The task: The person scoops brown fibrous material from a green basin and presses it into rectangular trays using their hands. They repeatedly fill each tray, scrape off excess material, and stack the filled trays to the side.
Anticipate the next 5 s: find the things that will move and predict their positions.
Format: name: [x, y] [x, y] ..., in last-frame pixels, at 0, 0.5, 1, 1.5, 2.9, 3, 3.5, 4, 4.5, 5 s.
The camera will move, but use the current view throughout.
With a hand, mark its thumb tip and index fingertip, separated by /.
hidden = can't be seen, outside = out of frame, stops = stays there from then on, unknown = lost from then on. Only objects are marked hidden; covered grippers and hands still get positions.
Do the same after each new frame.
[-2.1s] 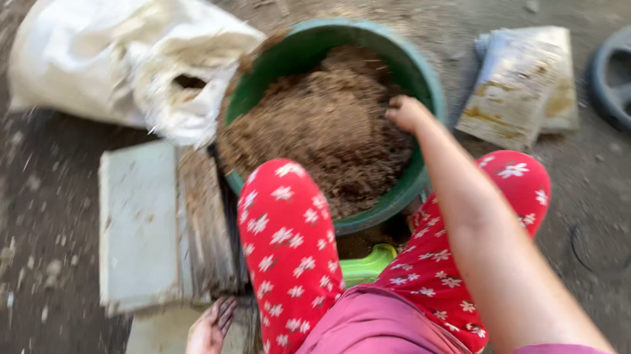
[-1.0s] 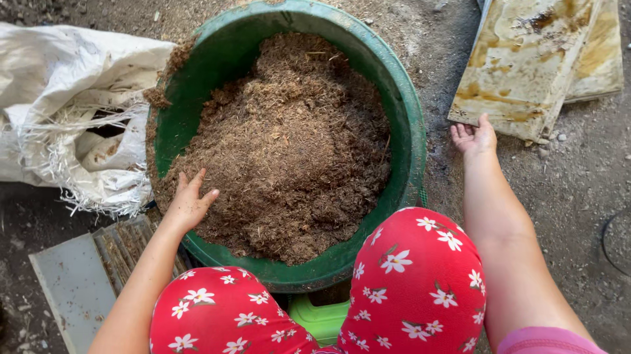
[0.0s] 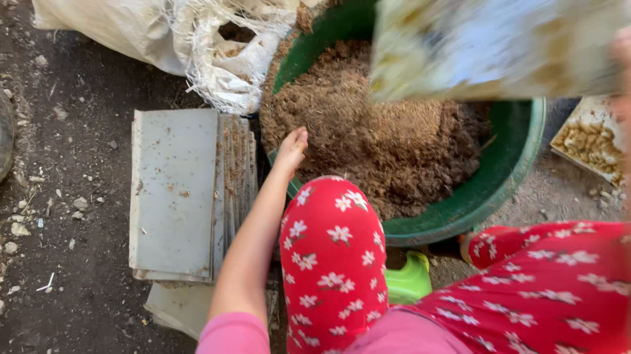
stained rectangular metal tray: [482, 105] [362, 112] [372, 110] [371, 105] [366, 118] [376, 114] [373, 115] [364, 118] [373, 122] [376, 111]
handful of brown fibrous material: hidden hidden hidden [359, 142] [385, 63] [319, 132] [442, 115] [438, 100] [350, 93] hidden
left hand: [308, 130]/[305, 126] [293, 155]/[290, 149] [319, 167]/[315, 158] [327, 159]/[322, 145] [332, 175]/[320, 162] [326, 172]/[321, 164] [330, 176]/[322, 167] [321, 181]/[316, 170] [315, 186]/[311, 171] [326, 166]/[318, 157]

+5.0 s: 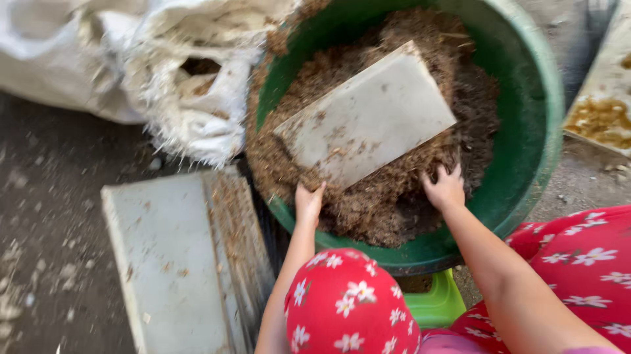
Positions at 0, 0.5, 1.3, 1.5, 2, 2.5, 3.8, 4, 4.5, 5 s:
stained rectangular metal tray: [367, 118] [372, 109] [399, 110] [395, 109] [384, 108] [379, 112] [365, 109] [364, 109] [366, 110] [370, 111]
handful of brown fibrous material: hidden hidden [308, 132] [302, 99] [368, 141] [317, 80] hidden hidden [363, 156] [336, 136]
left hand: [324, 184]/[313, 175] [330, 186]/[327, 179] [331, 195]/[319, 178] [329, 196]/[321, 177] [330, 189]/[327, 190] [328, 188]/[323, 188] [317, 171]/[313, 172] [318, 171]/[313, 172] [316, 169]/[315, 177] [324, 187]/[314, 180]
right hand: [421, 172]/[439, 159] [377, 216]/[386, 188] [309, 160]/[295, 148] [294, 116]/[281, 101] [371, 167]/[360, 153] [310, 109]/[304, 94] [371, 218]/[363, 201] [373, 217]/[366, 197] [356, 188]/[364, 141] [324, 163]/[325, 152]

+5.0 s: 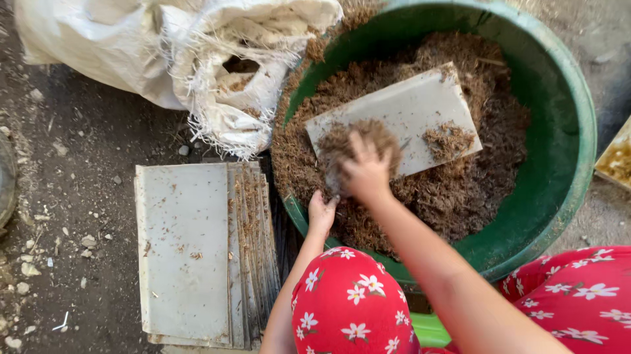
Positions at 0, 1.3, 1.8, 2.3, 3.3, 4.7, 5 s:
stained rectangular metal tray: [396, 126] [384, 118] [457, 21] [389, 143] [394, 138] [385, 160] [399, 146]
handful of brown fibrous material: [360, 146] hidden hidden hidden [365, 176] [454, 104] [507, 136]
left hand: [340, 194]/[332, 186] [328, 147]/[321, 136] [365, 49]/[382, 28] [289, 139]/[317, 124] [338, 189]/[337, 180] [337, 205]/[325, 204] [342, 196]/[335, 194]
right hand: [344, 171]/[346, 160] [444, 183]/[469, 168] [394, 224]/[411, 186] [388, 227]/[413, 192] [352, 193]/[363, 156] [434, 103]/[448, 87] [504, 143]/[520, 136]

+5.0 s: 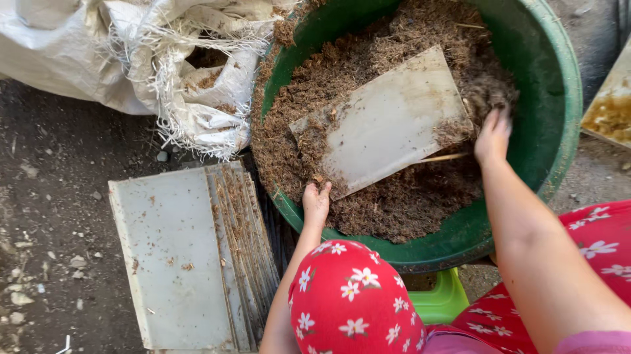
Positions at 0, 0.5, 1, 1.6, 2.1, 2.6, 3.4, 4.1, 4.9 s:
stained rectangular metal tray: [383, 123] [384, 114] [386, 112] [395, 115] [398, 122] [392, 124] [384, 115] [370, 124] [372, 133]
handful of brown fibrous material: [490, 100] [435, 152] [389, 194] [326, 143] [335, 92] [384, 88] [416, 141] [435, 126] [486, 90]
left hand: [330, 181]/[323, 180] [333, 173]/[322, 174] [335, 170]/[324, 167] [341, 184]/[336, 179] [340, 186]/[336, 188] [338, 187]/[334, 190] [309, 176]/[322, 179] [317, 181]/[321, 177] [321, 187]/[317, 176]
right hand: [487, 109]/[502, 99] [386, 226]/[409, 189] [392, 214]/[392, 186] [327, 177]/[318, 167] [326, 113]/[318, 105] [376, 93]/[370, 92] [397, 152]/[402, 135] [381, 141]/[394, 118] [463, 85]/[475, 66]

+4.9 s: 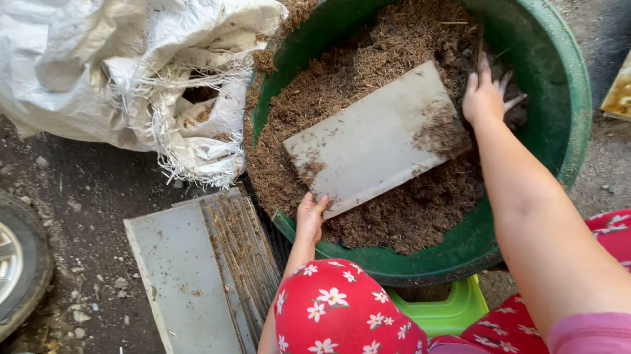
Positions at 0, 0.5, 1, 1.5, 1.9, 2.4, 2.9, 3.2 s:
stained rectangular metal tray: [375, 138] [358, 131] [347, 138] [359, 136] [365, 133] [361, 141] [347, 116] [323, 64]
handful of brown fibrous material: [490, 79] [462, 129] [377, 127] hidden hidden hidden hidden hidden
left hand: [328, 198]/[324, 186] [316, 182]/[309, 181] [315, 194]/[310, 191] [319, 191]/[313, 187] [322, 189]/[314, 185] [318, 196]/[303, 195] [290, 141]/[282, 133] [272, 46]/[253, 35]
right hand: [464, 78]/[475, 55] [446, 143]/[456, 130] [351, 140]/[343, 116] [448, 77]/[452, 67] [355, 124]/[351, 113] [417, 74]/[424, 59] [489, 16]/outside [454, 59]/[461, 17]

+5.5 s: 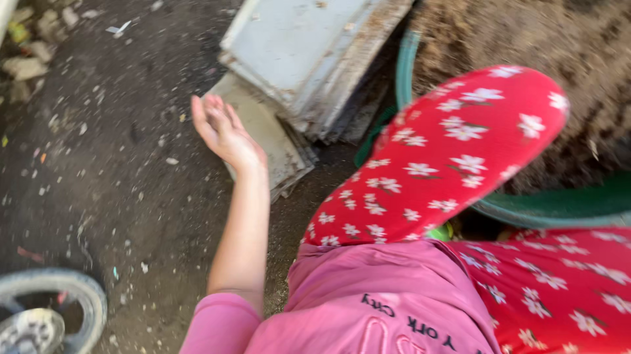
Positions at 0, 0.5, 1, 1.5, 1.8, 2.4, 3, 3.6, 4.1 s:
left hand: [212, 110]/[197, 98] outside [398, 54]/[408, 43] [388, 56]/[397, 47] [386, 56]/[395, 46] [385, 58]/[394, 45] [373, 58]/[386, 43] [340, 46]/[351, 37] [334, 48]/[343, 40]

